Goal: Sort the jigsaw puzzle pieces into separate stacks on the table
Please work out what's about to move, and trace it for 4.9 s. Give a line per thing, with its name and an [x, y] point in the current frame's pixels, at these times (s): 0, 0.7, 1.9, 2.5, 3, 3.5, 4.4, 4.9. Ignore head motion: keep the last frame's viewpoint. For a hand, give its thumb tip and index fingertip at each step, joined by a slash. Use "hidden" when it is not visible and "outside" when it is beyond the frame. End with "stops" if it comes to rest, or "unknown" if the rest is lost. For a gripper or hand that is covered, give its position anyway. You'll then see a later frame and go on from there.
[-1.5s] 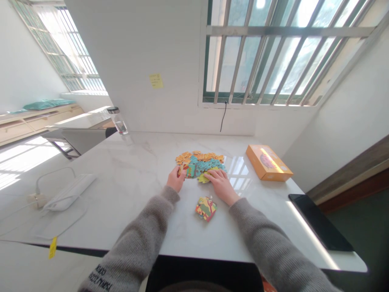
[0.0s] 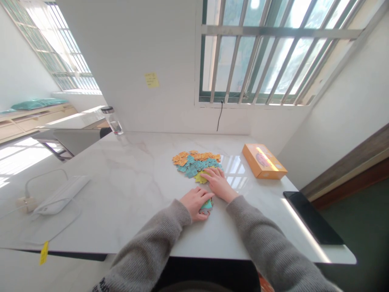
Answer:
green puzzle piece with light blue patch: [201, 178] [203, 185] [204, 201] [204, 201] [204, 201] hidden hidden hidden
red and yellow striped puzzle piece: hidden hidden hidden [196, 178] [196, 178] [200, 193] [203, 199] [203, 199]
left hand: [207, 216]/[215, 196] [205, 198]/[198, 171] [198, 190]/[198, 176] [195, 181]/[195, 174] [197, 182]/[195, 178] [197, 181]/[198, 185] [198, 181]/[199, 178] [197, 181]/[198, 178]
right hand: [211, 180]/[201, 176] [208, 182]/[207, 181] [210, 177]/[209, 170] [201, 177]/[200, 179] [200, 176]/[200, 178] [216, 171]/[213, 165] [215, 184]/[219, 173] [216, 182]/[219, 178]

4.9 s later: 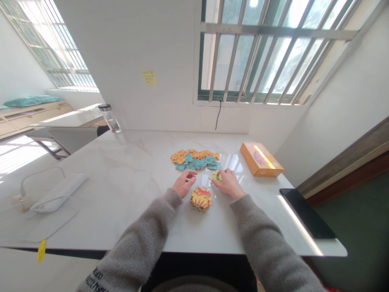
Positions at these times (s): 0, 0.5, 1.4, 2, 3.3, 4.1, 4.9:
yellow puzzle piece with colorful spots: [216, 176] [216, 180] [200, 180] [199, 189] [202, 186] stops
left hand: [196, 178]/[196, 176] [194, 176]/[196, 176] [195, 180]/[198, 165] [205, 200]/[200, 186] [197, 176]/[201, 179] [200, 193]/[199, 182] [200, 191]/[196, 181]
right hand: [214, 180]/[218, 176] [217, 187]/[218, 177] [206, 181]/[201, 181] [207, 195]/[203, 195] [205, 179]/[204, 174] [212, 179]/[210, 173] [208, 190]/[205, 179]

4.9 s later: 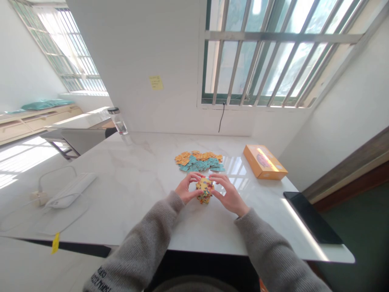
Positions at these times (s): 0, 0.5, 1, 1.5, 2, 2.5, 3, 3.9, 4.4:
red and yellow striped puzzle piece: [204, 191] [204, 191] [204, 191] [204, 191] [204, 191] [204, 191] [204, 188] [170, 183] [163, 182]
yellow puzzle piece with colorful spots: [204, 185] [233, 186] [236, 186] [236, 186] hidden hidden hidden hidden hidden
yellow and blue puzzle piece: hidden [207, 188] [205, 183] [204, 184] [212, 178] [234, 185] stops
left hand: [203, 192]/[200, 181] [202, 194]/[203, 186] [200, 189]/[197, 181] [201, 191]/[198, 178] [199, 191]/[201, 175] [199, 196]/[203, 187] [200, 195]/[199, 185] [163, 188]/[168, 183] [156, 188]/[161, 183]
right hand: [211, 190]/[208, 180] [239, 187]/[235, 186] [211, 189]/[209, 175] [208, 190]/[206, 175] [219, 185]/[215, 175] [239, 189]/[235, 185] [209, 196]/[205, 182] [214, 188]/[210, 180] [213, 189]/[209, 182]

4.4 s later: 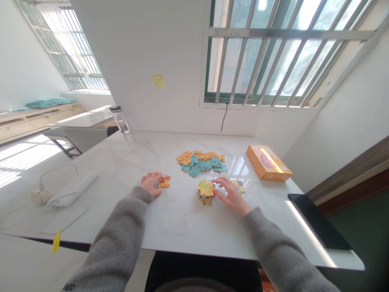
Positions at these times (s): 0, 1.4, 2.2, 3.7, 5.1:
yellow puzzle piece with green patch: [206, 188] [196, 184] [164, 182] stops
yellow patterned puzzle piece: hidden [207, 189] [207, 189] [206, 188] [239, 187]
left hand: [157, 188]/[162, 183] [189, 191]/[192, 183] [159, 187]/[159, 183] [191, 192]/[192, 186] [202, 197]/[203, 187]

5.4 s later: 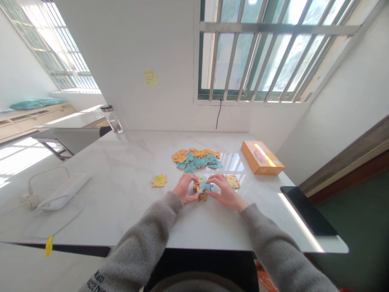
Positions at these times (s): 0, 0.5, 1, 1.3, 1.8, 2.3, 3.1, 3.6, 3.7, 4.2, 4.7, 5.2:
light blue and yellow puzzle piece: [205, 185] [235, 181] [234, 181] [234, 181] hidden hidden hidden hidden hidden hidden hidden hidden
puzzle piece with red arc: hidden [202, 186] [202, 185] [204, 187] [231, 179] [232, 180] [233, 180] hidden hidden hidden hidden hidden
light blue puzzle piece: hidden hidden hidden hidden [203, 184] [203, 184] [204, 184] [232, 178] [232, 178] [228, 182] [234, 181] [234, 181]
left hand: [198, 193]/[197, 183] [197, 192]/[196, 184] [198, 191]/[195, 185] [199, 193]/[196, 187] [198, 193]/[198, 184] [199, 192]/[197, 185] [197, 192]/[194, 191] [196, 191]/[199, 186] [195, 190]/[198, 186] [195, 189]/[197, 185] [196, 189]/[197, 187] [195, 192]/[199, 182]
right hand: [209, 191]/[207, 184] [236, 184]/[236, 179] [230, 181]/[227, 174] [207, 193]/[205, 182] [235, 180]/[233, 174] [236, 183]/[235, 180] [211, 191]/[209, 179] [237, 180]/[235, 174] [237, 181]/[234, 176] [224, 185]/[222, 179] [207, 191]/[207, 186] [210, 193]/[207, 185]

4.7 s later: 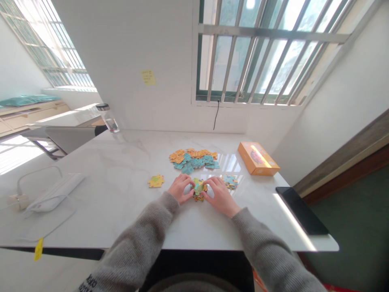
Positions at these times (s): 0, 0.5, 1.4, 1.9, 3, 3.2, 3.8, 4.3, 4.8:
green puzzle piece with light blue patch: [199, 187] [198, 188] [201, 187] [157, 178] stops
left hand: [193, 190]/[194, 187] [192, 192]/[196, 183] [198, 195]/[202, 184] [156, 185]/[158, 173] [159, 186]/[163, 176] [181, 191]/[186, 181] [190, 194]/[195, 183] [193, 188]/[198, 182] [183, 191]/[187, 183]
right hand: [204, 192]/[204, 187] [207, 193]/[204, 185] [205, 187]/[204, 178] [215, 184]/[211, 176] [207, 190]/[202, 186] [204, 193]/[201, 189] [207, 189]/[203, 181] [207, 189]/[204, 176] [212, 184]/[209, 174]

